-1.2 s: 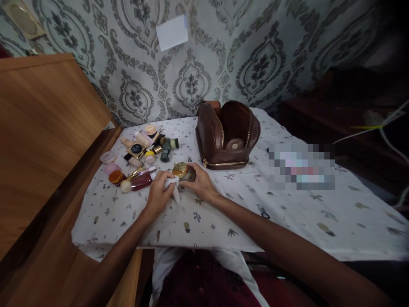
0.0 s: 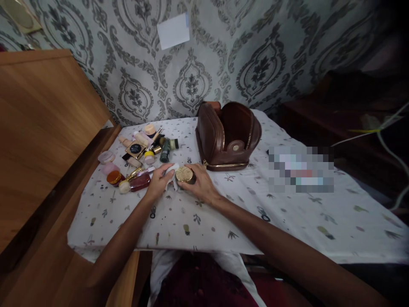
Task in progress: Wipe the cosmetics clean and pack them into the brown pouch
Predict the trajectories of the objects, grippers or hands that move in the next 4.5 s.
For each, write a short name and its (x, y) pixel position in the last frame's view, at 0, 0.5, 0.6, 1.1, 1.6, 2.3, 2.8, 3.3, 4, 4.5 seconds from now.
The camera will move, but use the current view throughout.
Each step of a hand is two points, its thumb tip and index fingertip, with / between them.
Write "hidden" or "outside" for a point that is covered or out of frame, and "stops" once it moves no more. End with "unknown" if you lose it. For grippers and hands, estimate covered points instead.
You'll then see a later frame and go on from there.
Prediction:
frosted glass jar with gold lid: (185, 176) (180, 175) (180, 175) (184, 171) (178, 179) (178, 180) (175, 176) (176, 175) (182, 169) (183, 170)
white cleaning wipe: (173, 173) (167, 173) (169, 171) (177, 175) (171, 173) (174, 173) (165, 181) (174, 191) (176, 186) (173, 182)
left hand: (175, 171)/(176, 166) (170, 170)/(174, 164) (170, 172)/(176, 165) (177, 179)/(182, 173) (171, 170)/(176, 167) (173, 170)/(179, 168) (173, 180)/(178, 164) (177, 181)/(180, 176) (174, 169)/(177, 183) (175, 169)/(175, 171)
right hand: (179, 182)/(182, 168) (180, 181)/(183, 168) (181, 181)/(181, 165) (184, 177)/(184, 164) (181, 188)/(177, 170) (180, 189)/(179, 173) (180, 190)/(178, 168) (182, 186)/(179, 167) (189, 178)/(183, 166) (188, 178)/(184, 167)

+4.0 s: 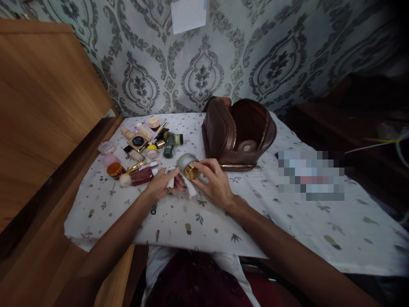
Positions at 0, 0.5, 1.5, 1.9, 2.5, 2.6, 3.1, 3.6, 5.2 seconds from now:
white cleaning wipe: (180, 183) (178, 179) (176, 174) (177, 175) (176, 173) (177, 177) (182, 183) (183, 190) hidden
left hand: (180, 166)/(181, 180) (180, 165)/(180, 168) (177, 174)/(178, 171) (171, 179)/(180, 170) (172, 176)/(184, 169) (175, 177)/(185, 174) (181, 188)/(184, 178) (190, 180)/(183, 164) (245, 142)/(249, 127)
right hand: (194, 176)/(190, 163) (193, 176)/(189, 164) (196, 169)/(199, 158) (202, 160)/(199, 165) (196, 163)/(197, 169) (199, 161)/(198, 168) (200, 162)/(198, 166) (195, 167)/(199, 162) (197, 175)/(193, 176)

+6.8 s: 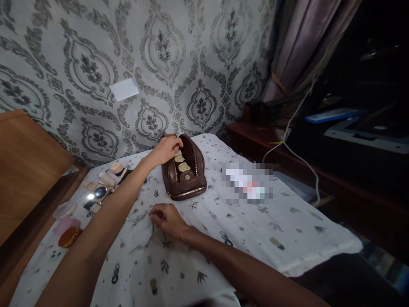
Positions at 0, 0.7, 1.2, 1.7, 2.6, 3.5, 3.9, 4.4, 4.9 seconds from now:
white cleaning wipe: hidden (147, 231) (141, 229) (137, 228) (135, 229) hidden hidden hidden hidden
square gold compact with black disc: (100, 193) (100, 193) (100, 193) (100, 193) (100, 193) (100, 193) (100, 193) (100, 193) (111, 197)
left hand: (176, 147)/(183, 148) (152, 218)/(155, 205) (141, 233)/(144, 227) (135, 233)/(137, 233) (137, 229)/(136, 230) (178, 266)/(189, 268) (94, 199)/(102, 197) (96, 195)/(91, 195) unknown
right hand: (152, 217)/(148, 220) (155, 215)/(151, 218) (150, 222)/(147, 223) (137, 221)/(135, 223) (135, 224)/(134, 227) (125, 198)/(122, 199) (140, 200)/(139, 201) (134, 222)/(134, 222) (135, 223)/(134, 224)

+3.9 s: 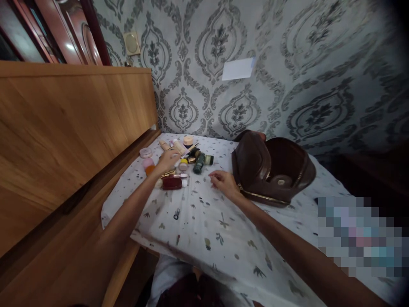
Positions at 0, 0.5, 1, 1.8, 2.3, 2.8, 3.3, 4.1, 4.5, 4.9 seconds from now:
white cleaning wipe: hidden hidden hidden (205, 187) (203, 198) (225, 190) (207, 180) (218, 187) (210, 184) (214, 187)
square gold compact with black disc: (173, 153) (173, 153) (185, 160) (213, 179) (216, 189) (222, 199) (217, 189) (220, 193) (217, 192) (219, 197)
left hand: (179, 156)/(182, 157) (172, 153)/(167, 151) unknown
right hand: (211, 176)/(207, 177) (205, 191)/(202, 191) (205, 191)/(202, 192) (222, 173)/(212, 182) (217, 188)/(220, 190) (219, 191)/(219, 190) (221, 189)/(219, 190) (220, 195)/(215, 187) (222, 200)/(215, 188) (219, 195)/(221, 196)

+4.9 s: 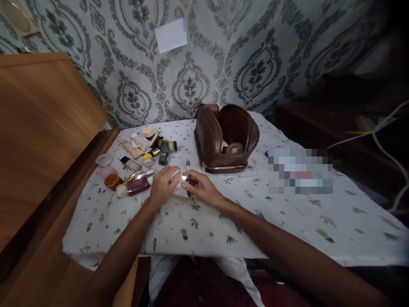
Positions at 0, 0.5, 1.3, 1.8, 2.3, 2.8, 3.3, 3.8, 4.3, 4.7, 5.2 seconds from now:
white cleaning wipe: (176, 177) (166, 170) (171, 174) (185, 168) (190, 182) (172, 187) (171, 170) (163, 174) (166, 176) (176, 177) (189, 178)
square gold compact with black disc: (182, 186) (179, 186) (183, 178) (187, 179) (190, 180) (183, 178) (181, 178) (180, 185) (180, 184) (182, 184) (185, 185)
left hand: (179, 173)/(182, 173) (170, 168)/(172, 173) (174, 173)/(173, 164) (185, 168)/(187, 168) (186, 181)/(197, 183) (168, 187)/(177, 189) (169, 173)/(176, 168) (166, 178)/(170, 170) (168, 176)/(169, 169) (175, 177)/(182, 171) (182, 181)/(191, 181)
right hand: (180, 185)/(185, 183) (181, 182)/(185, 181) (183, 192)/(187, 175) (183, 193)/(187, 173) (184, 191)/(188, 175) (184, 193)/(187, 173) (185, 191)/(185, 171) (188, 170)/(191, 185) (184, 192)/(185, 173) (188, 195)/(188, 182) (188, 194)/(187, 180)

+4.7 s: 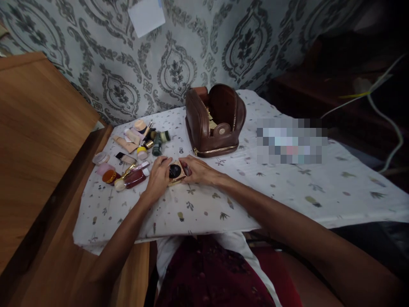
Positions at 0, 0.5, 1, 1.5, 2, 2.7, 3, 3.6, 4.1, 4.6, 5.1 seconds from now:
white cleaning wipe: (168, 165) (181, 165) (181, 175) (173, 165) (167, 169) (161, 175) (157, 177) (155, 177) (166, 167) (169, 163) (173, 161)
left hand: (168, 166)/(174, 159) (174, 168)/(183, 167) (174, 176)/(185, 178) (167, 169)/(177, 167) (162, 172)/(171, 170) (157, 178)/(165, 175) (156, 174)/(160, 167) (154, 173)/(158, 167) (161, 172)/(171, 165) (164, 161)/(174, 156) (168, 160)/(179, 159)
right hand: (182, 181)/(181, 169) (182, 180)/(180, 167) (182, 181)/(179, 168) (182, 182)/(177, 166) (182, 182)/(177, 164) (182, 181)/(176, 164) (181, 183)/(173, 162) (172, 179)/(171, 162) (172, 182)/(171, 155) (175, 179)/(172, 155) (174, 181)/(173, 146)

